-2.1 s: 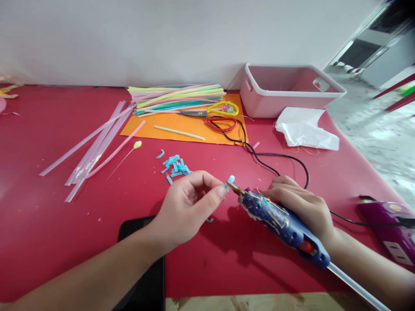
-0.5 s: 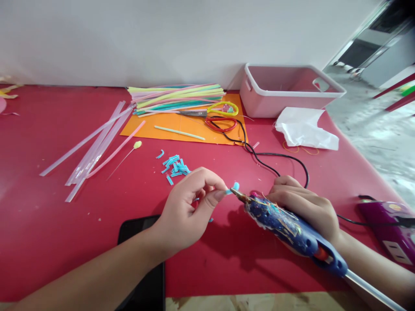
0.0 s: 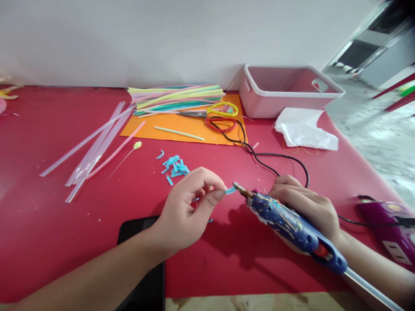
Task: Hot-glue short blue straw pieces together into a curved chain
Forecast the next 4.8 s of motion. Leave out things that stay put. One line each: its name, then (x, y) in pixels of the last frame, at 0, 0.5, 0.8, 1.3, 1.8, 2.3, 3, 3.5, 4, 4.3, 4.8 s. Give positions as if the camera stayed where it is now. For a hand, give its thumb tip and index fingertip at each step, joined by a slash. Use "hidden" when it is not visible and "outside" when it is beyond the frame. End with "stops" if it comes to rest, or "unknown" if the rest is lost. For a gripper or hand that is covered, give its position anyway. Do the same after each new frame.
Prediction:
blue hot glue gun: (293, 228) (287, 219) (292, 230) (291, 226) (292, 222) (294, 230) (290, 231) (292, 228) (295, 228) (289, 224) (286, 218)

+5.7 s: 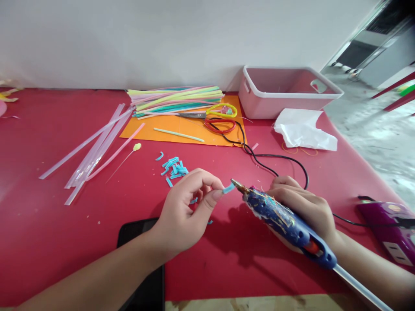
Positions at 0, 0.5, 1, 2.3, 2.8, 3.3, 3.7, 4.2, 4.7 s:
blue hot glue gun: (288, 224) (279, 216) (282, 228) (285, 225) (250, 184) (252, 188) stops
short curved blue straw piece: (229, 187) (229, 188) (229, 185) (228, 185) (237, 198) (259, 231) (257, 235) (259, 242) (261, 244)
left hand: (221, 189)/(221, 197) (219, 188)/(219, 197) (220, 187)/(221, 193) (217, 188)/(219, 195) (219, 194)/(229, 203) (240, 225)/(247, 226) (237, 226)/(252, 234) (230, 224)/(253, 242) (233, 222)/(252, 241)
right hand: (264, 215)/(261, 210) (263, 210)/(261, 205) (266, 218)/(258, 211) (267, 217)/(260, 209) (269, 194)/(255, 179) (252, 238)/(253, 229) (258, 235)/(262, 241) (261, 249)/(269, 251) (268, 243)/(267, 248)

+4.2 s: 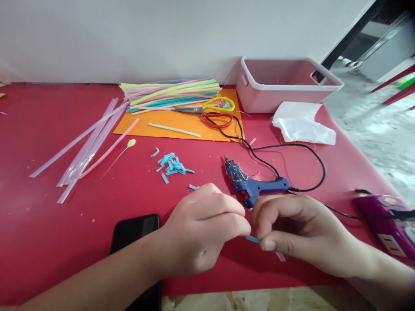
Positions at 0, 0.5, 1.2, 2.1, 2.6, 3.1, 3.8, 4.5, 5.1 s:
blue hot glue gun: (246, 184) (246, 184) (246, 184) (268, 211) (278, 212) (273, 215) (279, 216) (282, 216) (285, 220)
short curved blue straw piece: (253, 238) (255, 240) (213, 165) (220, 172) (221, 175) (222, 175) (218, 175) (220, 177) (223, 180)
left hand: (224, 220)/(247, 238) (227, 219)/(246, 237) (216, 173)/(209, 181) (213, 179)/(212, 186) (213, 181)/(212, 190) (215, 181)/(214, 189) (210, 181)/(208, 189) (210, 184)/(210, 190) (214, 186)/(212, 194)
right hand: (255, 245)/(263, 246) (262, 239)/(262, 244) (274, 194)/(252, 174) (261, 209)/(257, 199) (267, 212)/(256, 197) (266, 215)/(254, 200) (267, 214)/(260, 200) (271, 210)/(263, 199) (277, 214)/(262, 201)

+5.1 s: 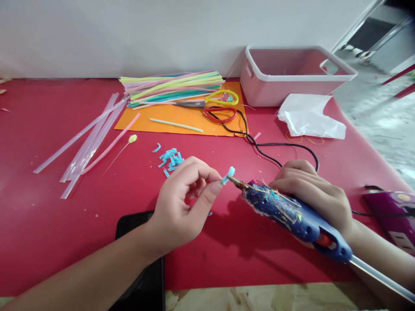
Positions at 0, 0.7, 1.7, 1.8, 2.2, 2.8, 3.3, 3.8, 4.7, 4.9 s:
blue hot glue gun: (296, 218) (298, 216) (288, 207) (287, 210) (284, 213) (276, 210) (280, 209) (284, 211) (291, 208) (291, 206)
short curved blue straw piece: (228, 175) (228, 177) (221, 166) (222, 166) stops
left hand: (218, 182)/(216, 190) (219, 182)/(218, 192) (229, 179)/(216, 186) (229, 178)/(217, 186) (229, 174)/(218, 182) (224, 173)/(216, 185) (220, 173)/(216, 183) stops
right hand: (285, 211)/(268, 197) (281, 206)/(272, 196) (272, 200)/(269, 194) (271, 202)/(268, 195) (273, 207)/(265, 197) (268, 205)/(262, 195) (270, 203)/(264, 195) (274, 203)/(267, 195) stops

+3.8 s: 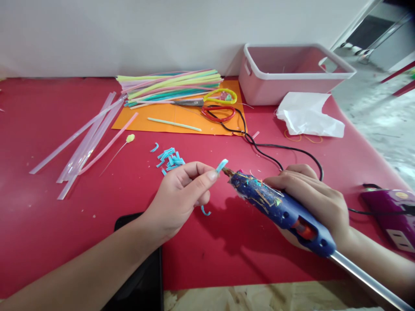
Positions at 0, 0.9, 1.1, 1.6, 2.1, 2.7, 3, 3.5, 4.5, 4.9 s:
blue hot glue gun: (281, 210) (288, 207) (288, 205) (250, 175) (251, 179) stops
short curved blue straw piece: (222, 165) (222, 165) (222, 165) (223, 165) (249, 208) (250, 209) (246, 202) (248, 202) (250, 217) (247, 217)
left hand: (217, 171)/(213, 182) (218, 173)/(213, 181) (218, 174)/(213, 182) (221, 173)/(212, 185) (255, 211)/(237, 219) (251, 210)/(239, 216) (241, 212)/(241, 203) (237, 210)/(236, 217) (245, 227)/(237, 237) (241, 230)/(234, 234)
right hand: (271, 202)/(265, 194) (271, 199)/(269, 193) (271, 200)/(269, 191) (272, 185)/(260, 170) (253, 203)/(254, 197) (255, 204)/(256, 213) (254, 200)/(255, 209) (250, 211)/(256, 204) (254, 208)/(257, 215) (253, 212)/(256, 220)

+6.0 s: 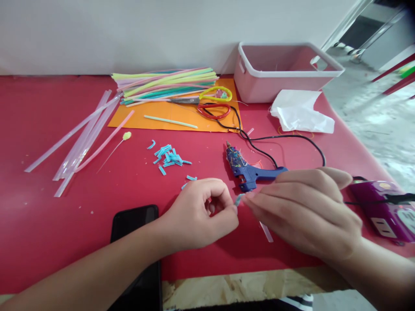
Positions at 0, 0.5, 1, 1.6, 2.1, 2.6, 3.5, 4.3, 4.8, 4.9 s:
short curved blue straw piece: (239, 199) (242, 192) (242, 195) (242, 197) (244, 199) (245, 201) (218, 182) hidden hidden hidden
left hand: (231, 211)/(223, 218) (229, 193)/(232, 196) (230, 194)/(235, 197) (231, 194)/(234, 200) (232, 198)/(236, 202) (234, 199)/(237, 204) (207, 186)/(206, 189) (170, 165)/(173, 160) (169, 155)/(172, 157) (168, 152)/(171, 152)
right hand: (255, 196)/(254, 201) (249, 192)/(240, 187) (247, 203)/(240, 193) (242, 205)/(240, 193) (245, 210)/(240, 192) (239, 211)/(241, 197) (260, 214)/(249, 189) (270, 188)/(253, 184) stops

